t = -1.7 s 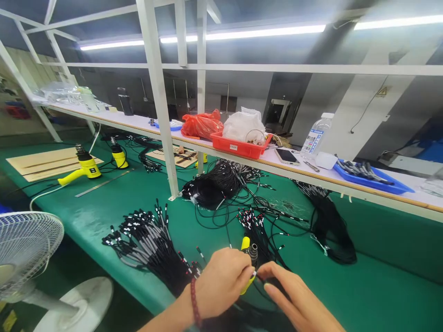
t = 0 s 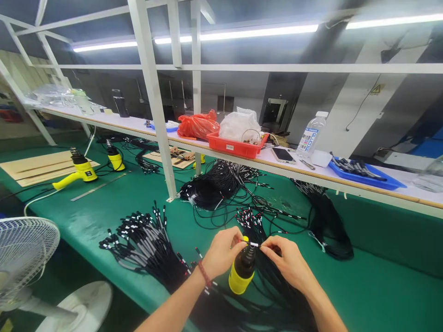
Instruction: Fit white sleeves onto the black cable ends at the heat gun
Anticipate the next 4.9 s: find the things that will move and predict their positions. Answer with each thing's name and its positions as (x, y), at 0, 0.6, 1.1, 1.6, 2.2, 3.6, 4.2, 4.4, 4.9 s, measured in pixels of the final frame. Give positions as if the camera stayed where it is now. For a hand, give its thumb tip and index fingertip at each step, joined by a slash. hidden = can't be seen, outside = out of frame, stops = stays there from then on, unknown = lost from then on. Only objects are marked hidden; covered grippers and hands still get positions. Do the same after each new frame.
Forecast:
black cable with white sleeve: hidden hidden hidden hidden hidden hidden (200, 272) (220, 280) (257, 268)
left hand: (245, 241)/(243, 246) (245, 240)/(242, 249) (242, 236)/(241, 252) (242, 236)/(238, 254) (242, 236)/(239, 247) (220, 291)/(219, 290) (193, 272)/(193, 279) (215, 278)/(212, 284) (252, 266)/(247, 277)
right hand: (263, 246)/(261, 253) (263, 246)/(262, 252) (264, 247)/(261, 252) (262, 246)/(261, 255) (260, 245)/(261, 256) (281, 262)/(278, 257) (299, 260)/(296, 249) (288, 265)/(283, 253) (269, 270)/(272, 286)

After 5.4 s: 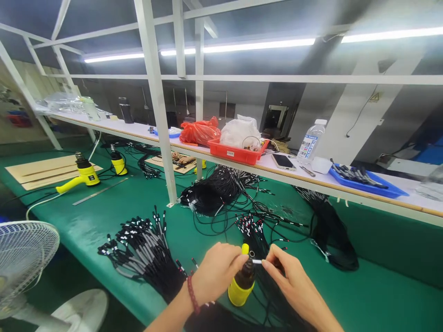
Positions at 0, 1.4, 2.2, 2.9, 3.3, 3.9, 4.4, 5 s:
black cable with white sleeve: (257, 262) (254, 252) (254, 251) (253, 253) (282, 240) hidden hidden hidden
black cable with white sleeve: hidden hidden hidden hidden hidden (214, 301) (210, 285) (254, 272)
left hand: (246, 255)/(238, 272) (244, 245)/(240, 260) (244, 249)/(242, 254) (242, 244)/(238, 259) (228, 251)/(230, 250) (214, 301)/(217, 303) (208, 284)/(203, 290) (247, 270)/(243, 280)
right hand: (263, 259)/(272, 273) (263, 252)/(261, 260) (265, 255)/(264, 260) (263, 253)/(263, 266) (282, 244)/(283, 240) (288, 268)/(287, 262) (294, 269)/(288, 259) (264, 272)/(271, 288)

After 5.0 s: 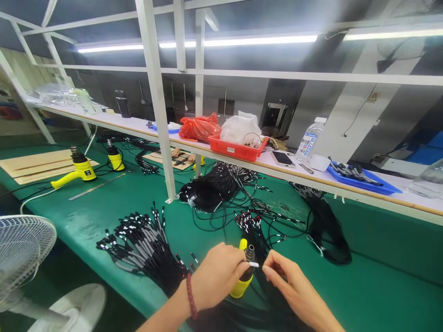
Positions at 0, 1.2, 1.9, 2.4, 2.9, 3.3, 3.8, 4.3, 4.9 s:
black cable with white sleeve: (254, 265) (254, 247) (253, 245) (254, 246) (253, 247) (252, 246) (253, 248) (278, 230) hidden
left hand: (247, 263)/(243, 272) (245, 243)/(242, 250) (245, 240)/(242, 252) (246, 239)/(240, 254) (242, 238)/(238, 255) (240, 235)/(235, 255) (242, 237)/(237, 255) (231, 242)/(234, 240) (209, 297)/(215, 291)
right hand: (263, 264)/(270, 279) (260, 246)/(266, 256) (262, 247)/(263, 255) (263, 247)/(261, 256) (262, 247)/(262, 261) (261, 246)/(260, 261) (261, 250)/(263, 264) (277, 237)/(275, 236) (278, 259)/(276, 254)

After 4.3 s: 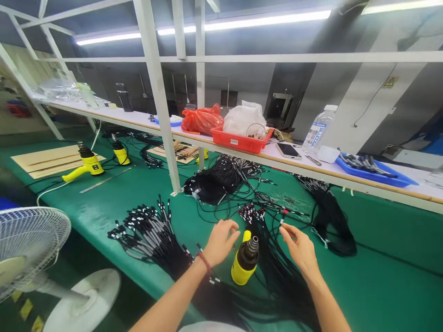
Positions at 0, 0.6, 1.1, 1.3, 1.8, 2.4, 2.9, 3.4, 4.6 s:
black cable with white sleeve: hidden (217, 280) (217, 279) (228, 282) (261, 272) (258, 247) (257, 238) stops
left hand: (235, 233)/(238, 232) (214, 284)/(219, 279) (214, 278)/(216, 284) (226, 275)/(225, 285) (258, 271)/(253, 281) (247, 238)/(240, 255) (248, 232)/(243, 244) stops
right hand: (281, 229)/(279, 229) (281, 250)/(279, 246) (293, 253)/(289, 246) (292, 261)/(286, 260) (270, 273)/(276, 286) (265, 243)/(274, 255) (264, 237)/(270, 247) (267, 239)/(266, 247) (266, 239)/(267, 251)

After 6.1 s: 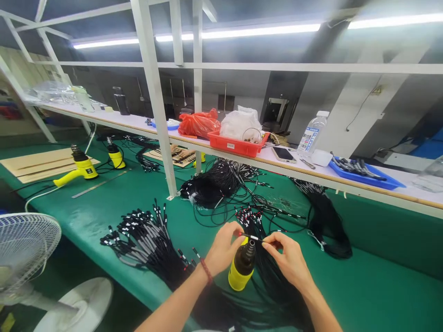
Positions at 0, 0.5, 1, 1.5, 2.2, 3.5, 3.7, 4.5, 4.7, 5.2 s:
black cable with white sleeve: hidden hidden (188, 266) (252, 261) (255, 250) (254, 240) stops
left hand: (243, 235)/(244, 236) (200, 292)/(209, 289) (181, 277)/(179, 280) (254, 264)/(247, 266) (247, 247)/(237, 257) (244, 234)/(241, 249) (244, 234)/(240, 248) (243, 235)/(242, 242) (242, 233)/(238, 250) (243, 234)/(240, 246)
right hand: (264, 242)/(264, 247) (279, 244)/(280, 241) (287, 251)/(285, 246) (257, 270)/(254, 275) (263, 247)/(268, 262) (263, 240)/(263, 250) (263, 240)/(262, 249) (264, 241)/(263, 250) (263, 240)/(264, 254) (261, 242)/(264, 255)

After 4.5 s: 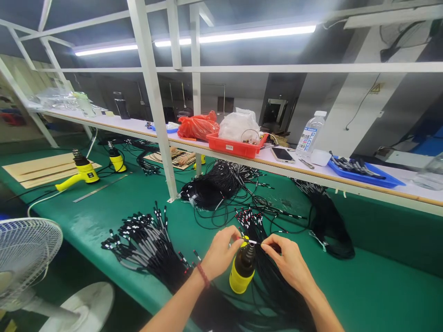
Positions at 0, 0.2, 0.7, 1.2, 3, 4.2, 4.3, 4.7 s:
black cable with white sleeve: hidden hidden hidden hidden (253, 276) (254, 243) stops
left hand: (242, 237)/(241, 244) (241, 235)/(237, 252) (242, 236)/(239, 248) (224, 292)/(223, 282) unknown
right hand: (264, 242)/(263, 252) (262, 242)/(263, 256) (261, 243)/(264, 257) (286, 240)/(297, 234) (257, 294)/(251, 288) (261, 240)/(268, 251) (260, 240)/(267, 250) (262, 241)/(262, 252)

